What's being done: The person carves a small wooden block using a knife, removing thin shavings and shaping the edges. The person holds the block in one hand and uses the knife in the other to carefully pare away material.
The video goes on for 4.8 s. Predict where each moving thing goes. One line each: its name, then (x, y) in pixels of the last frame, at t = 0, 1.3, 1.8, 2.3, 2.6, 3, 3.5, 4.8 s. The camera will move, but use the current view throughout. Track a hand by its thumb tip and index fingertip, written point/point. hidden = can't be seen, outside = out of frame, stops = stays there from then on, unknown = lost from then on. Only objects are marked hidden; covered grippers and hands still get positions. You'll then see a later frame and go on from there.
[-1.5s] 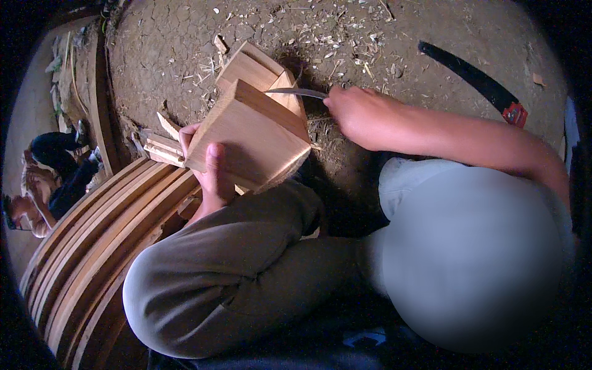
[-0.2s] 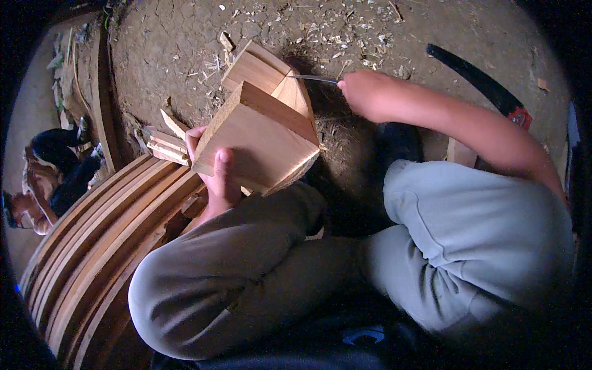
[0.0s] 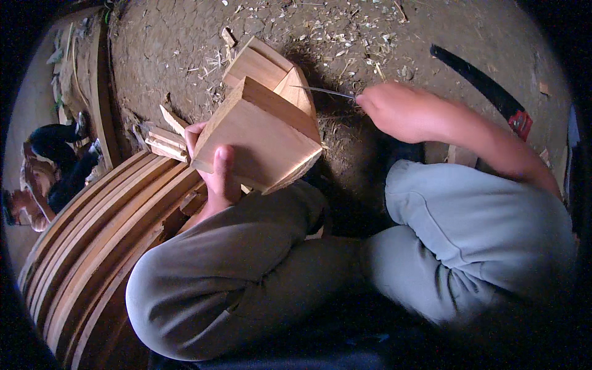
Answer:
curved-blade carving knife: (352, 97) (335, 79) (345, 90) (347, 87) (342, 81) (340, 80) (343, 84) (370, 97)
right hand: (365, 105)/(380, 112) (339, 92)/(350, 95) (359, 112)/(365, 112) (360, 101)/(369, 103) (348, 97)/(361, 100) (355, 96)/(359, 98) (354, 98)/(360, 101) (380, 101)/(401, 110)

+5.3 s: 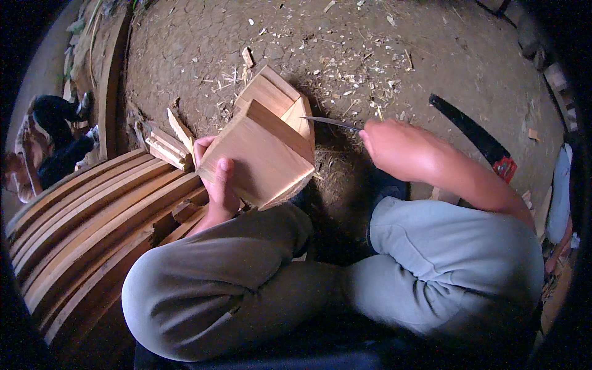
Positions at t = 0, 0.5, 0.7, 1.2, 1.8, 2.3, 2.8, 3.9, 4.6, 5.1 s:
notched wooden block: (262, 140) (264, 140) (260, 139) (269, 141) (272, 140) (274, 138) (272, 142) (275, 142) (274, 144) (272, 139)
curved-blade carving knife: (357, 129) (364, 134) (360, 129) (357, 125) (358, 126) (338, 111) (351, 111) (357, 130) (353, 130) (351, 125)
left hand: (225, 161)/(219, 141) (227, 164)/(218, 140) (219, 159)/(215, 141) (231, 171)/(218, 143) (239, 171)/(223, 142) (238, 169)/(221, 141) (244, 171)/(226, 141) (241, 170)/(222, 140) (238, 167)/(223, 141) (235, 164)/(222, 139)
right hand: (364, 137)/(380, 145) (372, 141)/(387, 146) (370, 134)/(384, 142) (361, 133)/(376, 138) (371, 134)/(382, 135) (359, 123)/(364, 128) (363, 121)/(375, 127) (377, 138)/(382, 139) (374, 139)/(376, 140) (371, 139)/(371, 135)

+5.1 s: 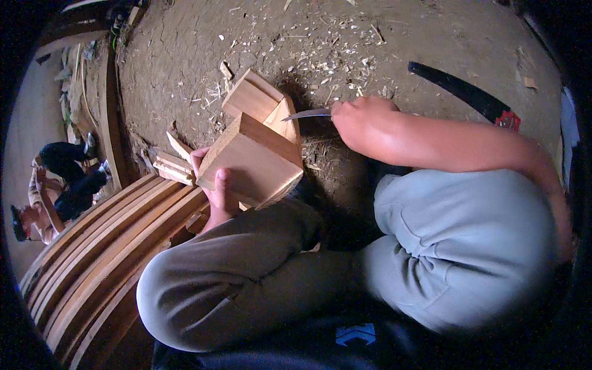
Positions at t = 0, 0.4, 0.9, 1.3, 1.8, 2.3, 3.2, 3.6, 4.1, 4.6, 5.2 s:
curved-blade carving knife: (328, 112) (332, 117) (316, 98) (331, 114) (325, 112) (323, 92) (320, 104) (318, 103) (315, 108) (306, 103) (326, 87)
left hand: (223, 170)/(212, 150) (221, 171)/(212, 151) (229, 173)/(215, 151) (225, 174)/(214, 150) (218, 170)/(210, 149) (217, 171)/(209, 151) (215, 168)/(209, 148) (218, 177)/(208, 153) (205, 170)/(202, 151) (215, 175)/(210, 153) (208, 172)/(205, 152)
right hand: (350, 121)/(351, 118) (345, 123)/(357, 124) (333, 106)/(337, 106) (340, 119)/(355, 121) (336, 120)/(345, 118) (335, 101)/(340, 100) (326, 112)/(345, 116) (320, 108)/(342, 114) (324, 113)/(341, 120) (314, 105)/(331, 114) (327, 89)/(343, 95)

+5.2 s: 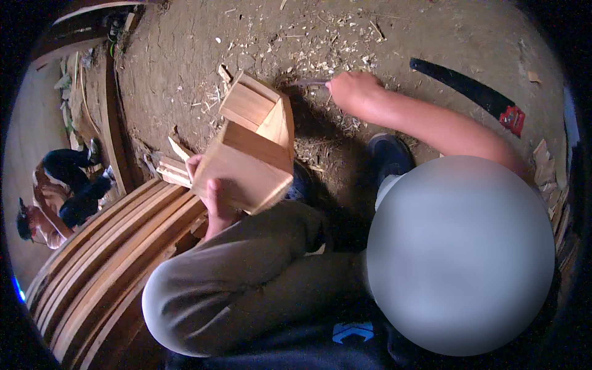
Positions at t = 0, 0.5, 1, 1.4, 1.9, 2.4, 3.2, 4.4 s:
curved-blade carving knife: (326, 83) (327, 102) (322, 106) (321, 107) (319, 107) (319, 108) (325, 112) (317, 114)
left hand: (207, 177)/(204, 155) (218, 185)/(205, 156) (223, 186)/(209, 160) (222, 189)/(208, 158) (221, 188)/(208, 157) (223, 188)/(208, 156) (231, 191)/(213, 156) (232, 192)/(213, 157)
right hand: (327, 86)/(344, 91) (333, 107)/(340, 101) (320, 104)/(332, 105) (319, 106)/(335, 105) (320, 103)/(328, 104) (318, 105)/(330, 106) (325, 109)/(337, 108) (315, 112)/(325, 114)

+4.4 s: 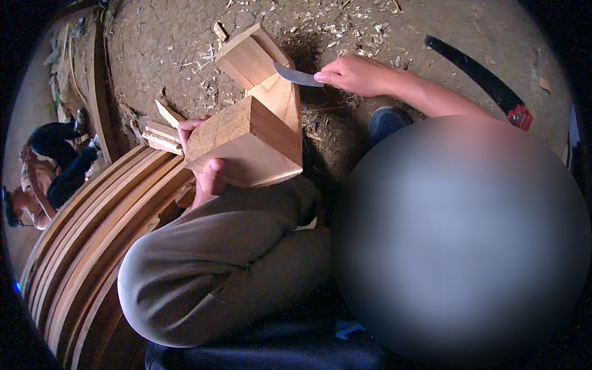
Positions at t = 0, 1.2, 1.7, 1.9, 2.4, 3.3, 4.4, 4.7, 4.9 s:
curved-blade carving knife: (319, 80) (329, 81) (322, 82) (318, 89) (333, 75) (336, 71) (344, 50) (335, 55) (327, 68)
right hand: (318, 78)/(328, 82) (326, 78)/(344, 83) (321, 81)/(338, 85) (317, 82)/(333, 86) (351, 84)/(340, 69) (351, 78)/(349, 69) (374, 52)/(356, 50) (370, 49)/(352, 48) (361, 62)/(342, 60)

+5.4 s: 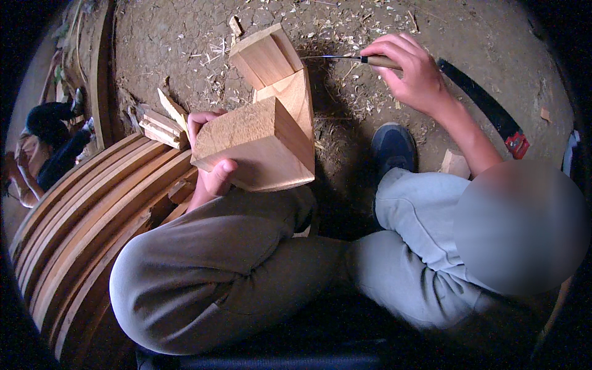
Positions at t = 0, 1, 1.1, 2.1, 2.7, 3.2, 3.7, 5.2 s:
notched wooden block: (263, 114) (264, 113) (261, 114) (263, 114) (243, 75) (260, 89) (250, 111) (252, 111)
curved-blade carving knife: (356, 59) (365, 41) (370, 31) (356, 37) (334, 13) outside (325, 20) (319, 25)
left hand: (234, 166)/(213, 115) (233, 163)/(213, 116) (232, 166)/(213, 116) (227, 161)/(210, 117) (186, 78)/(193, 63) (205, 117)/(208, 96) (236, 133)/(227, 92) (242, 131)/(230, 93)
right hand: (385, 66)/(372, 52) (377, 49)/(370, 38) (385, 38)/(378, 26) (370, 49)/(368, 40) outside (313, 6)/(331, 12) (330, 12)/(349, 6) (326, 20)/(339, 13)

